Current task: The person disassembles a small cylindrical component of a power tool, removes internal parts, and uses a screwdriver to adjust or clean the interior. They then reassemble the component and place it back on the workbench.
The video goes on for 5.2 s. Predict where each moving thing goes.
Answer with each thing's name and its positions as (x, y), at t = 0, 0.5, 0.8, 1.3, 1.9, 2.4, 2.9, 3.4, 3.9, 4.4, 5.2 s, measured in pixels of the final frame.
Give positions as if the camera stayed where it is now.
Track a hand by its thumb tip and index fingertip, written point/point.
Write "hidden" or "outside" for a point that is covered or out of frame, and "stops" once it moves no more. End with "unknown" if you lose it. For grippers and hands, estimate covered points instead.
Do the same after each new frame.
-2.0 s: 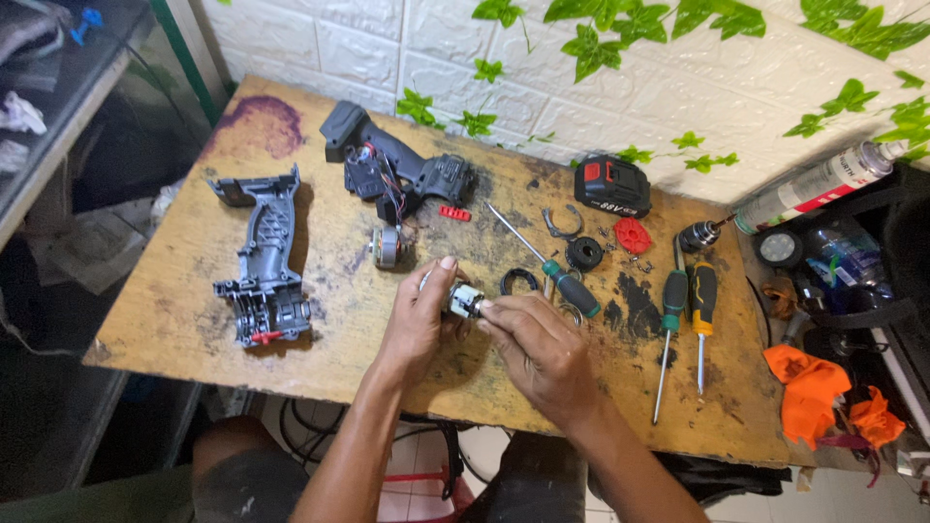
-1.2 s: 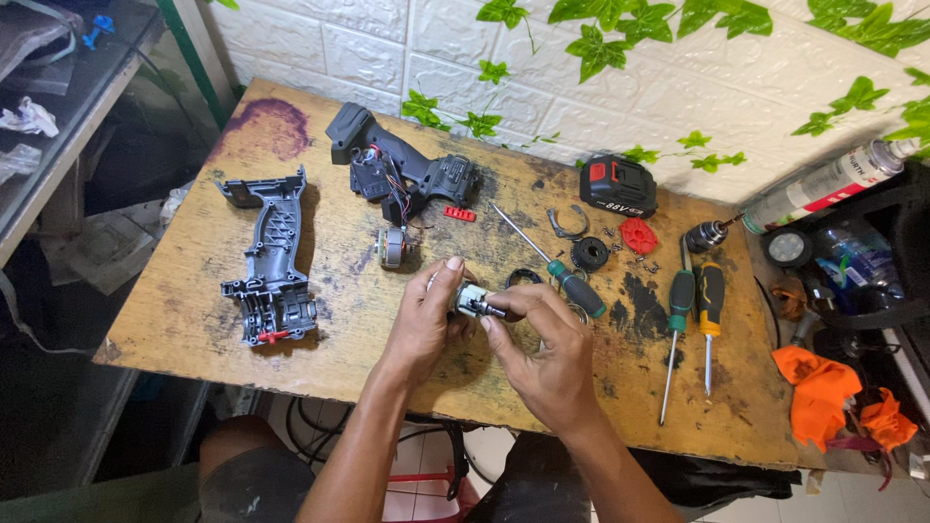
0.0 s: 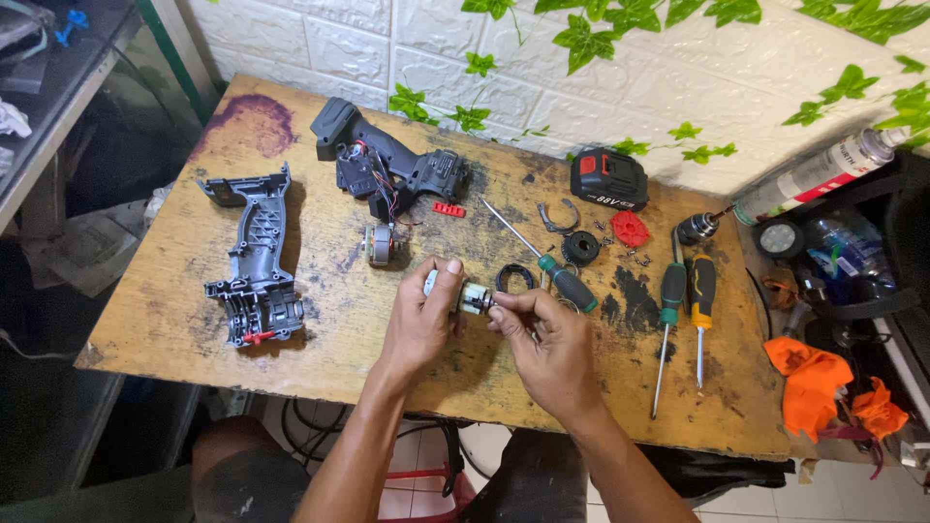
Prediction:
pale cylindrical gearbox housing: (465, 296) (468, 305) (464, 300) (470, 301) (464, 296) (467, 297) (475, 288) (490, 308) (482, 311) stops
metal spindle shaft with bearing: (491, 302) (498, 320) (495, 312) (492, 309) (487, 305) (490, 305) (504, 289) (502, 303) (488, 307) stops
left hand: (457, 262)/(466, 289) (459, 273)/(469, 294) (453, 265)/(465, 291) (462, 267)/(471, 295) (447, 262)/(467, 294) (450, 261)/(465, 296) (458, 270)/(475, 273) (496, 332)/(495, 291) (484, 333)/(485, 296) stops
right hand: (498, 309)/(496, 302) (490, 337)/(497, 330) (494, 326)/(503, 314) (491, 320)/(503, 313) (490, 316)/(500, 312) (493, 312)/(501, 312) (509, 297)/(500, 290) (511, 299)/(501, 293) (504, 308)/(478, 290) (496, 306)/(479, 298) (485, 317)/(479, 297)

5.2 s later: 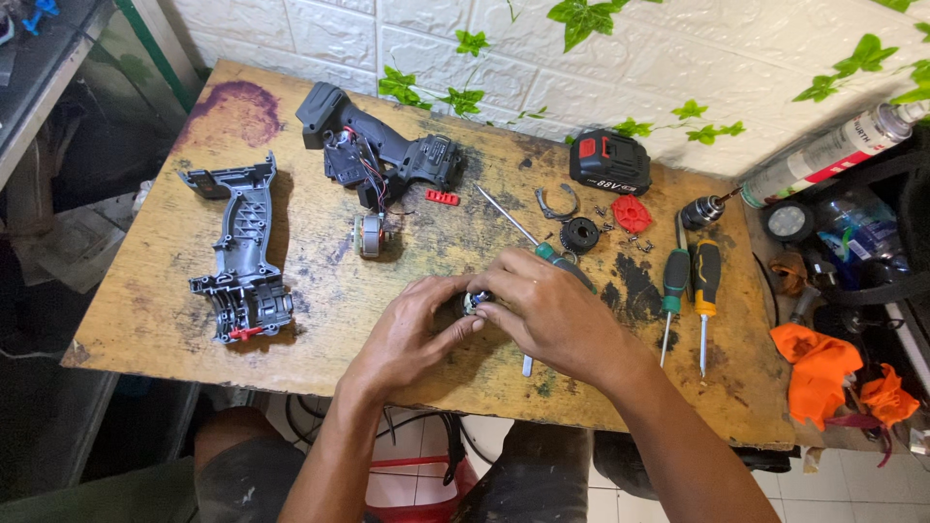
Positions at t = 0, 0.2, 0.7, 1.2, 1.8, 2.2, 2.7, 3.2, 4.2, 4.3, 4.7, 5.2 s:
metal spindle shaft with bearing: (478, 299) (481, 297) (483, 296) (483, 296) (482, 307) (484, 320) (480, 327) (483, 317) (481, 292) (483, 292) (481, 294) (518, 292)
left hand: (480, 323)/(480, 285) (480, 324)/(480, 283) (486, 323)/(477, 294) (485, 319)/(475, 300) (484, 331)/(467, 290) (480, 340)/(471, 312) (475, 335)/(469, 313) (479, 331)/(480, 294) (474, 325)/(477, 285) (474, 326)/(477, 285) (474, 326)/(477, 284) (471, 327)/(476, 291)
right hand: (476, 309)/(470, 289) (487, 307)/(465, 284) (489, 321)/(494, 287) (489, 314)/(494, 289) (487, 330)/(503, 297) (484, 334)/(507, 316) (485, 340)/(507, 322) (485, 334)/(505, 309) (481, 295)/(484, 287) (480, 294)/(485, 288) (485, 293)/(485, 289) (543, 291)/(528, 283)

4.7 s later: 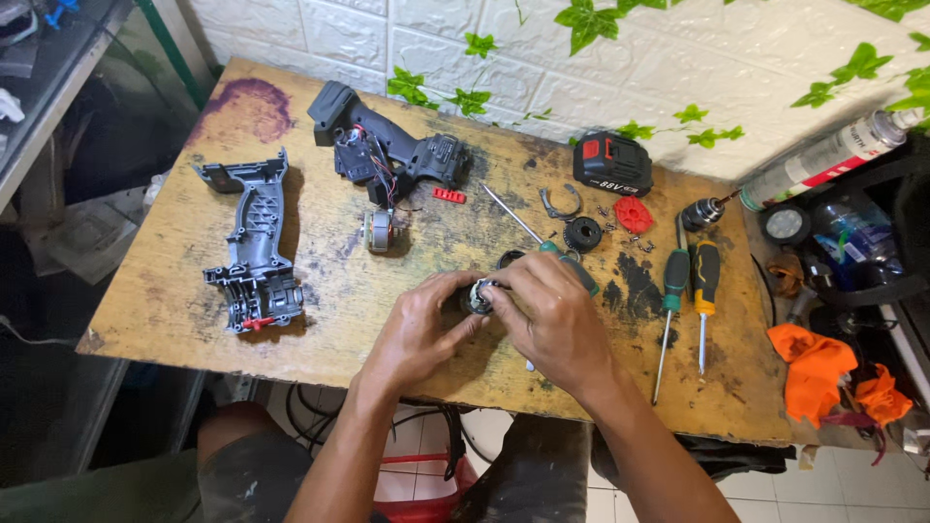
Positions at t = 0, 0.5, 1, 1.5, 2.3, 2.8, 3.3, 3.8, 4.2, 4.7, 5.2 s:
pale cylindrical gearbox housing: (477, 296) (473, 300) (469, 301) (469, 304) (463, 298) (452, 287) (454, 267) (457, 269) (453, 268) (457, 273) (461, 273)
metal spindle shaft with bearing: (487, 289) (523, 287) hidden hidden (499, 288) (482, 315) (494, 316) (505, 314) stops
long steel tweezers: (530, 365) (530, 365) (530, 365) (530, 365) (530, 365) (530, 365) (530, 365) (530, 365) (619, 313) (614, 326) (666, 356)
left hand: (479, 322)/(482, 280) (476, 322)/(482, 287) (471, 325)/(480, 292) (473, 325)/(476, 295) (464, 312)/(470, 285) (464, 295)/(461, 273) (467, 269)/(467, 250) (469, 272)/(468, 252) (471, 275)/(462, 253) (470, 275)/(463, 254) (470, 276)/(470, 256)
right hand: (491, 288)/(491, 285) (547, 286)/(533, 279) (481, 333)/(479, 312) (517, 282)/(515, 279) (487, 285)/(485, 275) (483, 315)/(485, 304) (483, 319)/(495, 302) (567, 341)/(569, 332) (541, 323)/(548, 305) (555, 330)/(533, 311) (539, 345)/(544, 333)

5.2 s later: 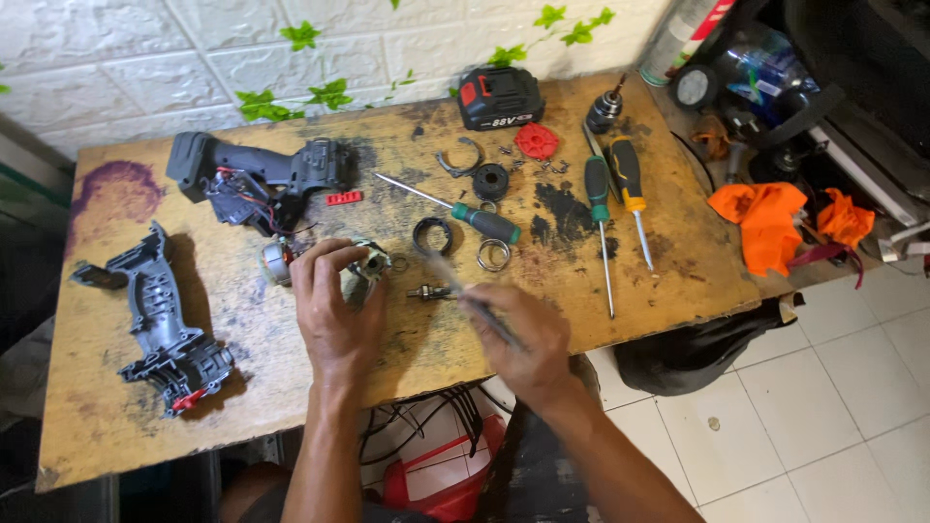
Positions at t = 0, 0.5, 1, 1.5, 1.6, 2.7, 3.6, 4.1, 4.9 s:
long steel tweezers: (472, 302) (446, 301) (420, 291) (429, 295) (434, 295) (486, 291) (439, 332) (421, 323) (422, 311)
left hand: (379, 272)/(362, 254) (383, 276)/(366, 251) (382, 278)/(367, 253) (381, 278)/(367, 253) (382, 279)/(366, 253) (379, 277)/(361, 257) (376, 286)/(359, 271) (379, 276)/(358, 266) (378, 277)/(350, 268)
right hand: (464, 312)/(463, 299) (432, 302)/(422, 295) (411, 293)/(398, 287) (422, 298)/(407, 292) (429, 300)/(416, 292) (483, 293)/(474, 286) (432, 339)/(432, 324) (409, 323)/(407, 311) (408, 310)/(402, 301)

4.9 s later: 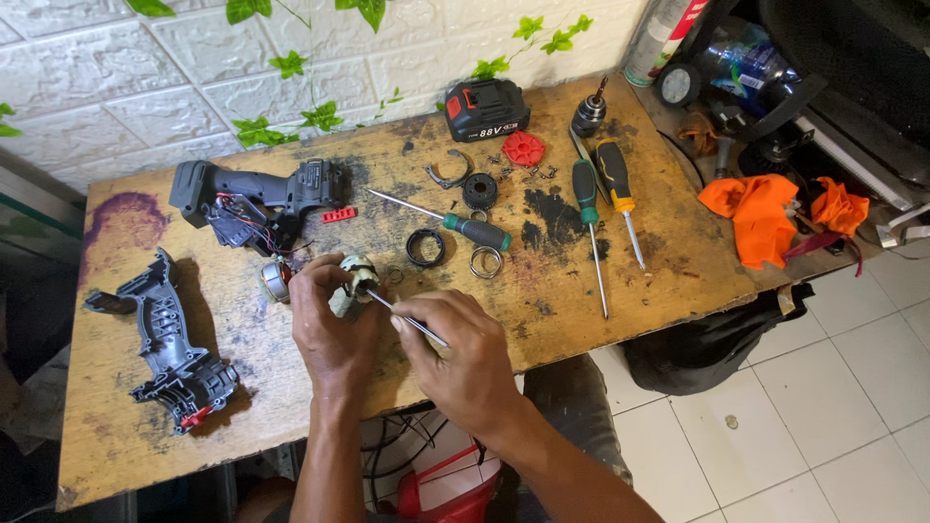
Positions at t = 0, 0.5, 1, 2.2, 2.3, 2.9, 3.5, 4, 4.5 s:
long steel tweezers: (407, 318) (426, 325) (431, 325) (420, 324) (453, 322) (476, 298) (479, 297) stops
left hand: (373, 288)/(345, 281) (378, 281)/(343, 263) (379, 287)/(350, 266) (373, 289)/(350, 269) (378, 293)/(353, 266) (377, 291)/(362, 256) stops
right hand: (399, 318)/(393, 310) (420, 339)/(417, 318) (424, 336)/(424, 320) (410, 332)/(407, 318) (440, 333)/(439, 317) (469, 305)/(463, 297) (474, 302)/(468, 295) stops

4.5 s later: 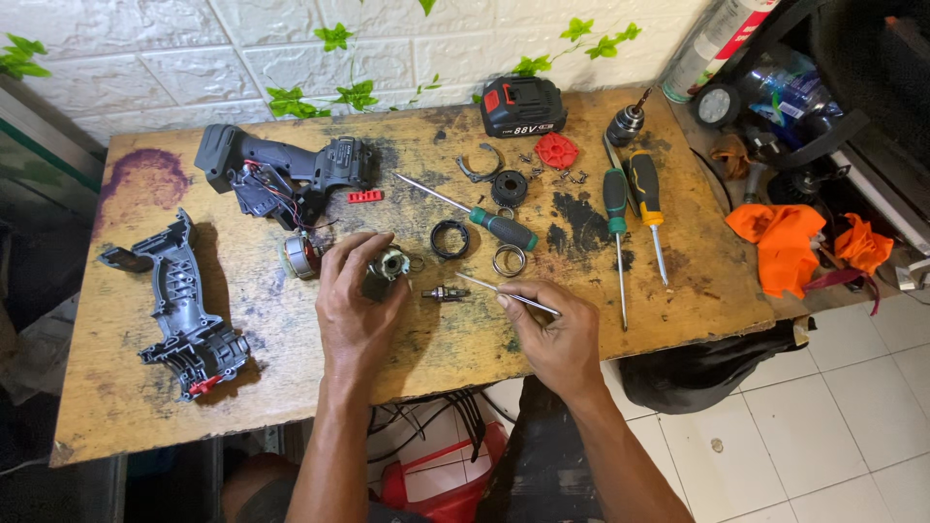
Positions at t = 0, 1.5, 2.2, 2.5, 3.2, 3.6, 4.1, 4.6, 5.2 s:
pale cylindrical gearbox housing: (387, 270) (387, 273) (387, 272) (388, 273) (393, 278) (400, 281) (393, 273) (387, 236) (370, 201)
long steel tweezers: (510, 295) (542, 318) (543, 322) (538, 323) (502, 329) (471, 326) (498, 309) (506, 308) (499, 298)
left hand: (399, 280)/(390, 238) (400, 286)/(391, 250) (401, 286)/(392, 251) (401, 288)/(391, 250) (415, 283)/(403, 254) (411, 287)/(412, 258) (399, 285)/(404, 250) (405, 241)/(383, 214) (402, 205)/(357, 195)
right hand: (502, 298)/(498, 293) (536, 319)/(537, 312) (535, 323)/(536, 316) (528, 330)/(533, 315) (493, 338)/(495, 324) (460, 338)/(463, 322) (491, 315)/(491, 310) (495, 307)/(494, 304) (497, 308)/(500, 298)

